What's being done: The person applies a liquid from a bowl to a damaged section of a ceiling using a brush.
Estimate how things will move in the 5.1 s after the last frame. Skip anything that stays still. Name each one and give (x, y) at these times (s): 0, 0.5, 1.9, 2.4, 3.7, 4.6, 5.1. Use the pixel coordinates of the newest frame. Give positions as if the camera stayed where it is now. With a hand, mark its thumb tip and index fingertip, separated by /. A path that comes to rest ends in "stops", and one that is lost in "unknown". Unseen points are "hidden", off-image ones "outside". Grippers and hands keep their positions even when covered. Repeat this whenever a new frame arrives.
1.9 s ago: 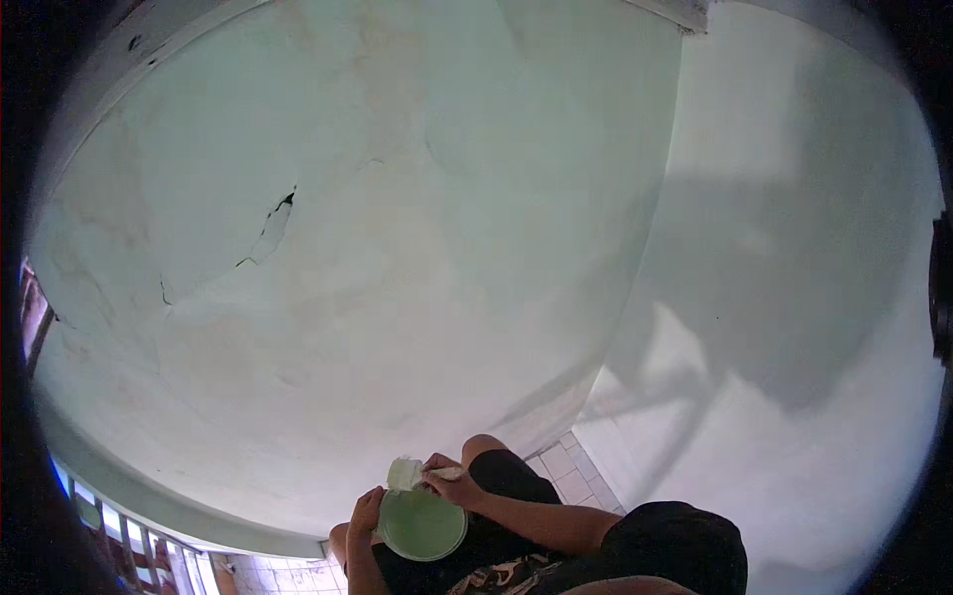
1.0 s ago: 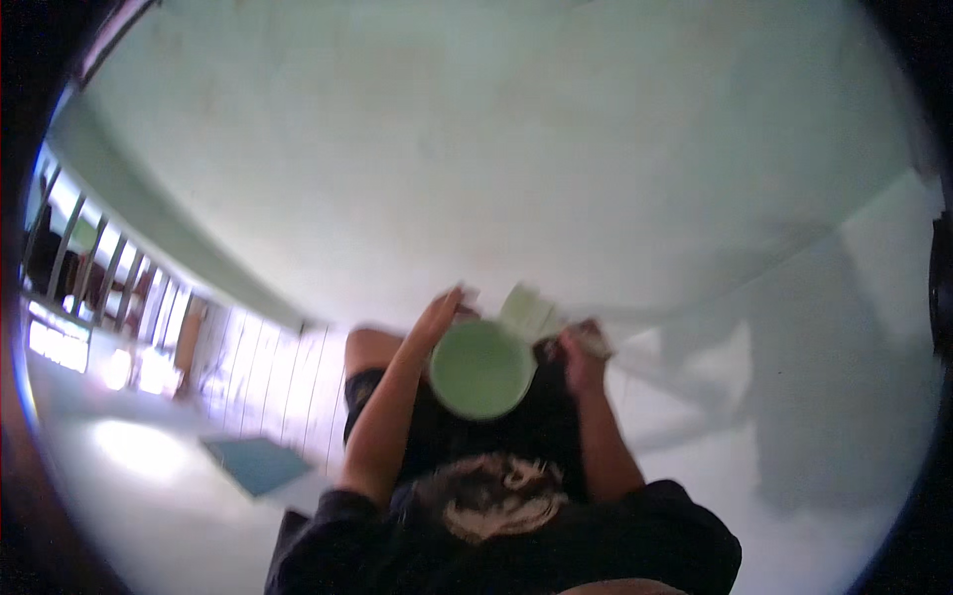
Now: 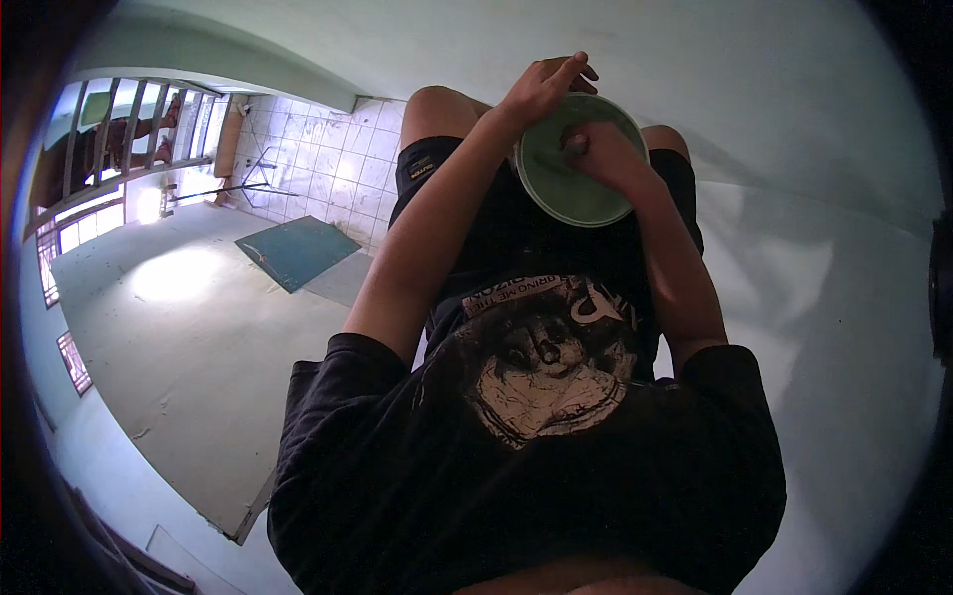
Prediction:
white paintbrush: (573, 144) (595, 148) (546, 163) (551, 161) (605, 145) hidden hidden
left hand: (584, 56)/(592, 80) (587, 54)/(595, 80) (518, 91)/(540, 87) (516, 94)/(531, 89) (553, 59)/(527, 78) unknown
right hand: (570, 154)/(566, 143) (595, 160)/(595, 143) (541, 173)/(539, 156) (541, 171)/(546, 156) (615, 164)/(620, 155) unknown

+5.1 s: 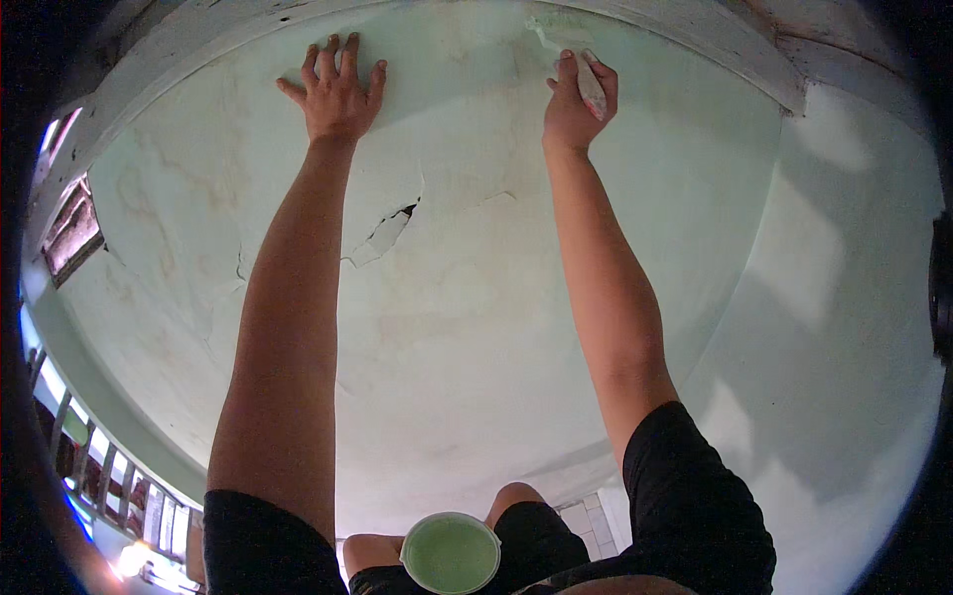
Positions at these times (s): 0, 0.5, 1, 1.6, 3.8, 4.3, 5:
white paintbrush: (570, 55) (578, 74) (580, 79) (583, 149) (453, 465) stops
left hand: (378, 65)/(352, 36) (383, 66)/(358, 37) (378, 66)/(353, 37) (385, 64)/(362, 33) (290, 274)/(298, 284) (415, 518)/(415, 520) (410, 513)/(419, 529)
right hand: (565, 57)/(578, 64) (570, 72)/(582, 84) (570, 81)/(582, 94) (582, 139)/(590, 137) (460, 476)/(463, 463) (451, 476)/(455, 465) (448, 474)/(454, 465)

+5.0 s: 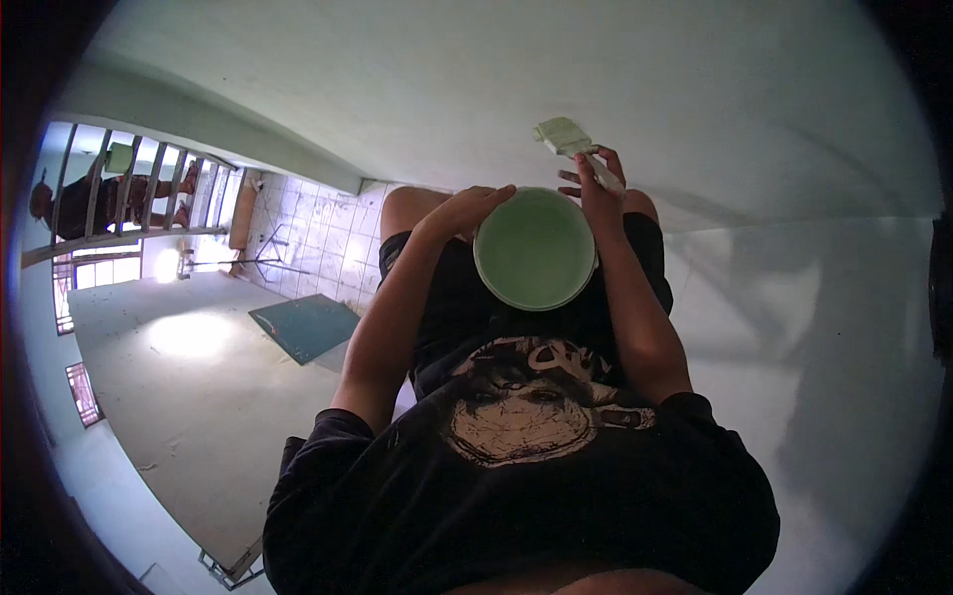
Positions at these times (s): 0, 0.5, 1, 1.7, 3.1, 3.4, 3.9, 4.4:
white paintbrush: (578, 150) (567, 180) (821, 94) hidden hidden (838, 31) hidden (776, 70)
small bucket of green paint: (535, 248) (520, 274) stops
left hand: (508, 186)/(504, 206) (506, 100)/(494, 108) unknown
right hand: (578, 157)/(586, 149) (569, 192)/(573, 179) (817, 104)/(816, 109) unknown

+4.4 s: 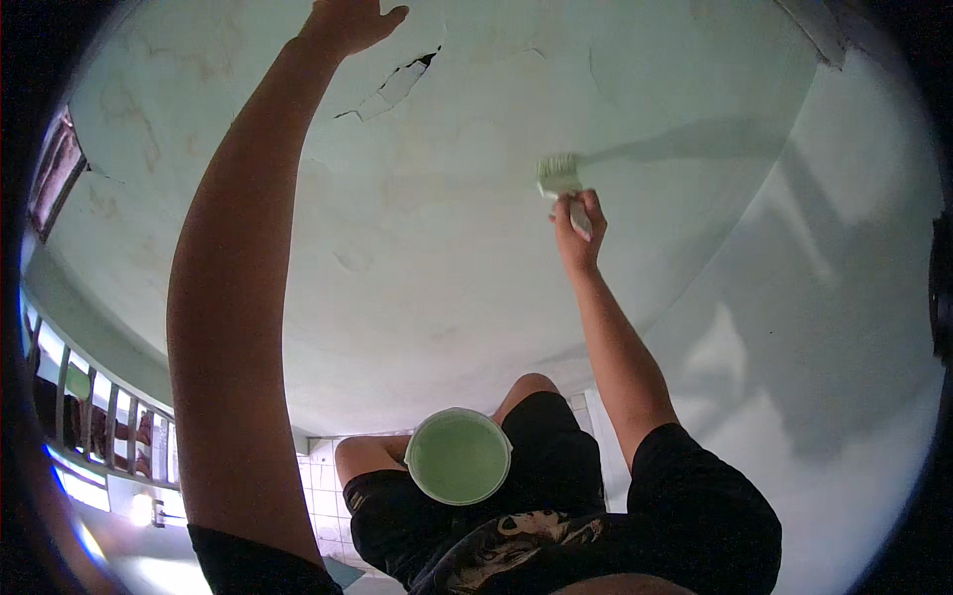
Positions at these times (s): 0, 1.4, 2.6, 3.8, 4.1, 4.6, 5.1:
white paintbrush: (566, 192) (573, 152) (577, 164) outside outside (591, 201) hidden
left hand: (398, 13)/outside (397, 6)/outside (414, 19)/outside (423, 21)/outside stops
right hand: (564, 196)/(570, 201) (562, 162)/(572, 171) (572, 159)/(575, 159) outside outside (608, 208)/(594, 196) outside

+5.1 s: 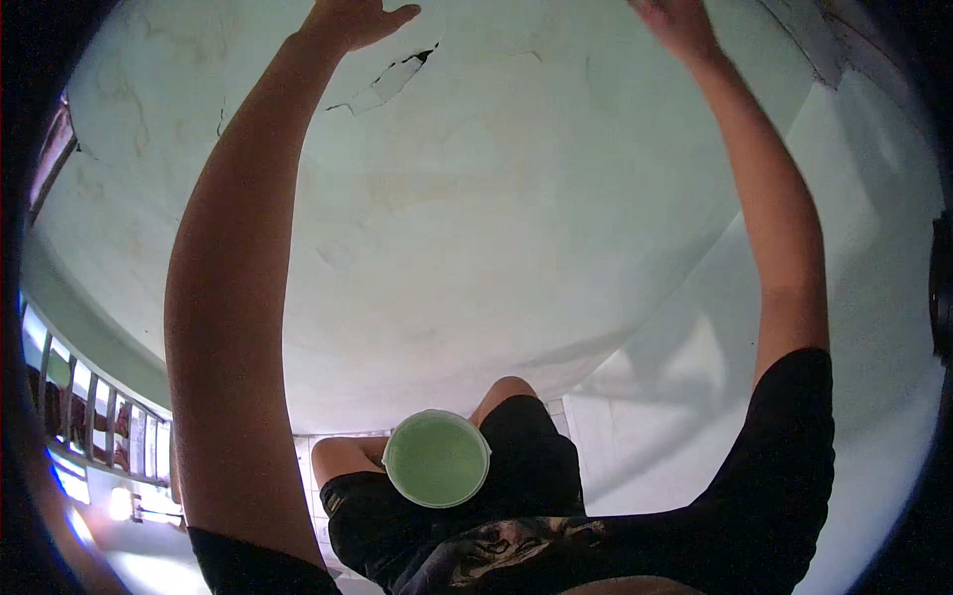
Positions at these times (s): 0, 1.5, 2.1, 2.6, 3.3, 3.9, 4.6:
white paintbrush: hidden (546, 188) (534, 245) (599, 117) (507, 358) (480, 356) (486, 356)
left hand: (413, 13)/outside (394, 8)/outside unknown
right hand: outside (549, 181)/(555, 186) (531, 245)/(537, 254) (590, 104)/(596, 117) (507, 358)/(512, 359) (479, 358)/(486, 359) (482, 359)/(490, 362)

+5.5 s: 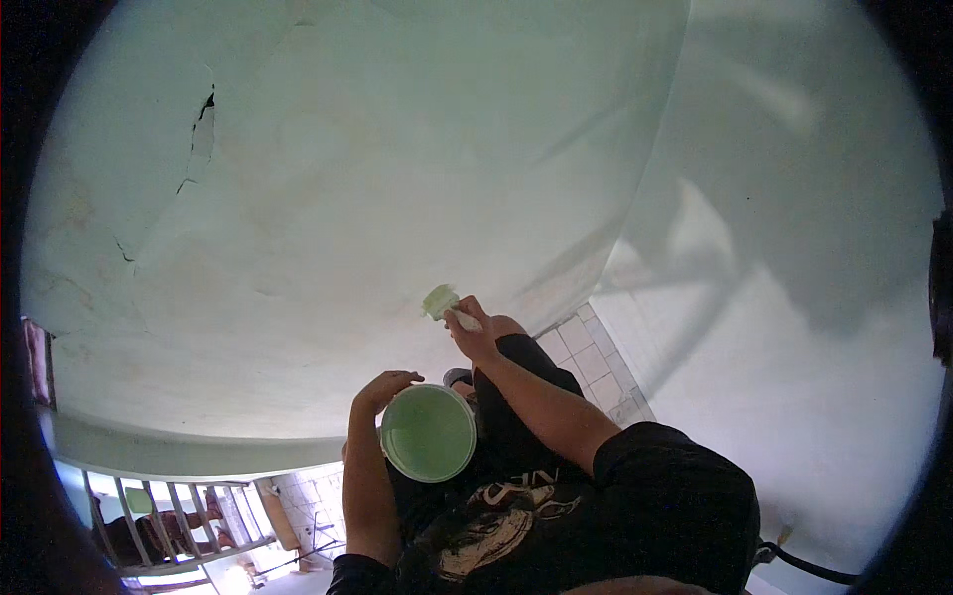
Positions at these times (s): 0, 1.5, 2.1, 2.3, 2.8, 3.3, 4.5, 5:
white paintbrush: (450, 308) (444, 223) (429, 184) (450, 224) (415, 152) (443, 144) (388, 61) outside
left hand: (413, 379)/(421, 380) (261, 73)/(233, 33) unknown
right hand: (447, 312)/(455, 311) (440, 216)/(449, 221) (427, 195)/(436, 197) (445, 223)/(453, 223) (415, 163)/(423, 164) (435, 140)/(444, 141) (391, 71)/(402, 76) outside

